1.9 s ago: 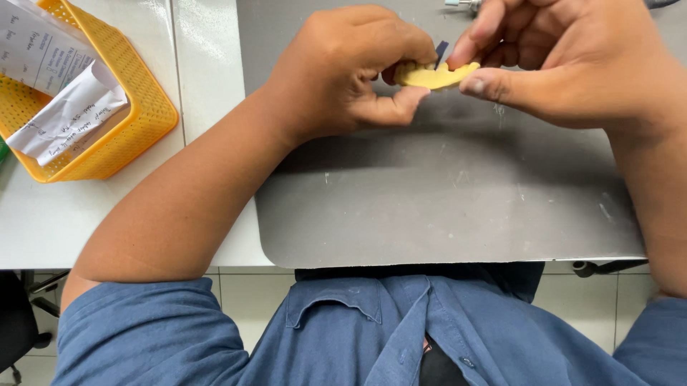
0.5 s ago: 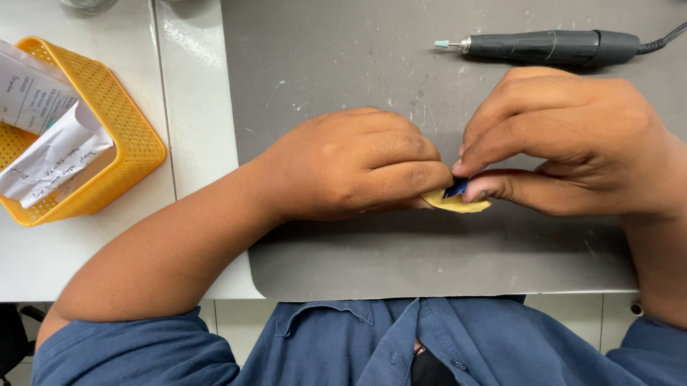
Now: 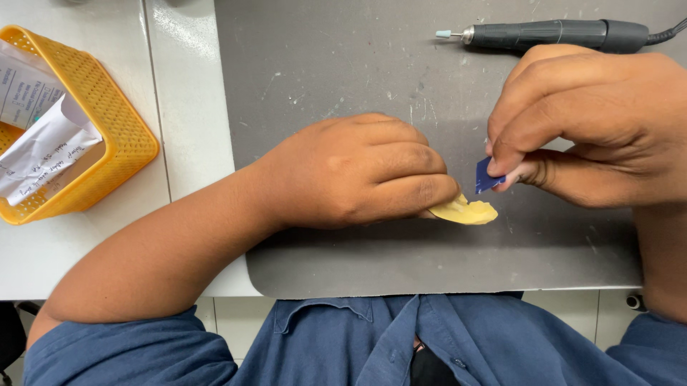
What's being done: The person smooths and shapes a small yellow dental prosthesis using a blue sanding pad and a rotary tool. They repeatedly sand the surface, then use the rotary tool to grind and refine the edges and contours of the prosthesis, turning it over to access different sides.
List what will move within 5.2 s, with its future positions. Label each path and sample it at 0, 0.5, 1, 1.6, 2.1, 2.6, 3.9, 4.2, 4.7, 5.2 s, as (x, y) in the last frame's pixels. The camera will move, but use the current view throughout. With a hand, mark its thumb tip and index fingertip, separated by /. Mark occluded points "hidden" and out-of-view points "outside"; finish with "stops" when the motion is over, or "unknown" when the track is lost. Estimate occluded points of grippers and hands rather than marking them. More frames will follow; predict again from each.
yellow dental model: (462, 212) (442, 159) (436, 153) (436, 151) (443, 159) (434, 156) (437, 165) (432, 156) (440, 155) (441, 134)
small blue and red sheet: (488, 176) (486, 158) (464, 143) (460, 140) (461, 137) (457, 162) (452, 187) (470, 195) (502, 97) (485, 96)
small ivory dental crown: hidden hidden (433, 151) (434, 148) hidden hidden hidden (434, 151) (449, 150) (449, 128)
left hand: (432, 216)/(455, 188) (425, 167)/(432, 143) (414, 162)/(426, 141) (422, 156)/(432, 137) (422, 156)/(427, 145) (420, 155)/(421, 148) (425, 160)/(428, 153) (431, 185)/(471, 107) (465, 194)/(447, 118) (414, 159)/(433, 109)
right hand: (494, 179)/(503, 164) (488, 167)/(497, 156) (479, 154)/(483, 136) (480, 136)/(477, 135) (482, 137)/(480, 133) (470, 175)/(470, 152) (476, 202)/(460, 182) (495, 207)/(479, 185) (520, 95)/(518, 91) (496, 96)/(496, 91)

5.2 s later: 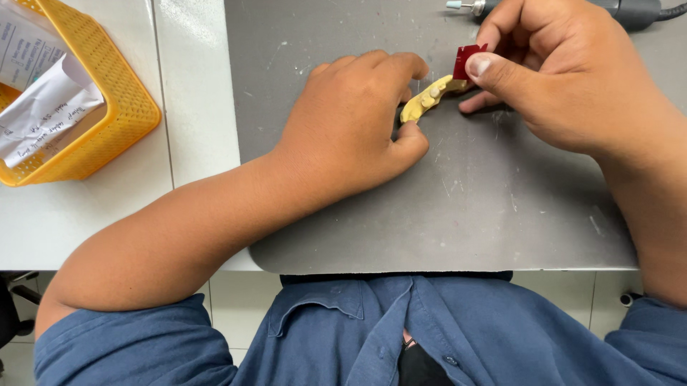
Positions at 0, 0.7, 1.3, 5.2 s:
yellow dental model: (427, 99) (422, 87) (411, 74) hidden
small blue and red sheet: (467, 61) (458, 63) (454, 56) hidden
small ivory dental crown: (435, 92) (433, 80) (420, 68) hidden
left hand: (403, 125)/(419, 74) (419, 94)/(417, 76) (413, 76)/(416, 58) unknown

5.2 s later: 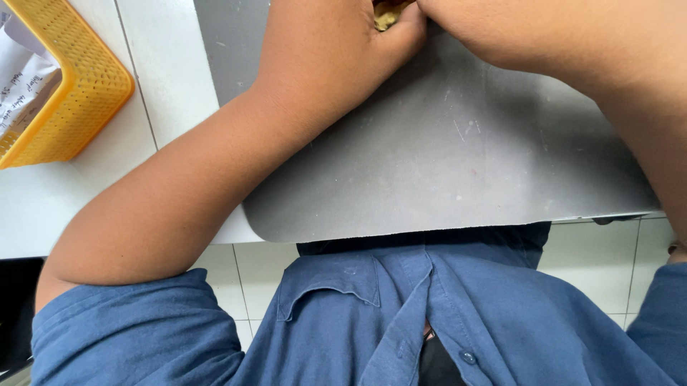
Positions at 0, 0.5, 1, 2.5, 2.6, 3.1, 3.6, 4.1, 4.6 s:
yellow dental model: hidden (390, 11) (404, 19) hidden hidden outside stops
small ivory dental crown: hidden hidden (412, 12) (457, 21) (450, 28) outside outside (458, 14) (470, 13)
black rotary tool: hidden hidden hidden outside outside outside outside outside (529, 7)

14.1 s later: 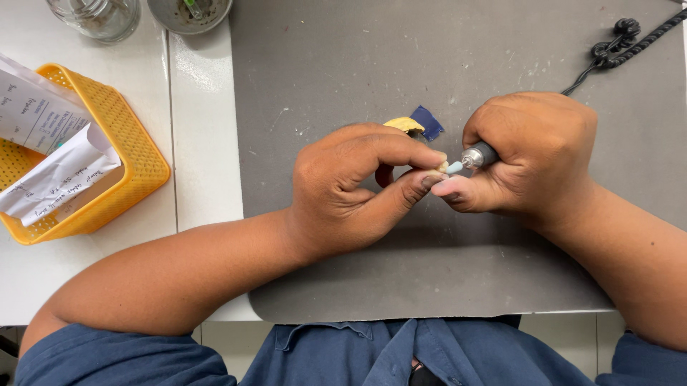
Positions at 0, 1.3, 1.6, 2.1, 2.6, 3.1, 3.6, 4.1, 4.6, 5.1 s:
small ivory dental crown: (442, 166) (442, 165) (442, 164) (437, 158) (432, 148) (439, 149) (438, 170) (437, 166) (437, 176) (436, 188)
black rotary tool: (483, 154) (483, 150) (482, 153) (483, 153) (519, 176) (506, 190) (500, 211) (516, 201) (506, 214) (492, 170)
left hand: (437, 176)/(434, 158) (437, 178)/(434, 160) (436, 176)/(433, 158) (431, 169)/(428, 154) (433, 152)/(435, 139) (430, 159)/(432, 148) (426, 178)/(433, 167) (426, 176)/(433, 174) (430, 190)/(431, 182) (434, 198)/(423, 182)
right hand: (425, 189)/(489, 153) (424, 190)/(488, 150) (424, 187)/(489, 150) (421, 183)/(484, 154) (442, 155)/(464, 128) (443, 153)/(456, 139) (445, 167)/(447, 157) (438, 188)/(465, 160) (448, 175)/(451, 166) (431, 202)/(498, 163)

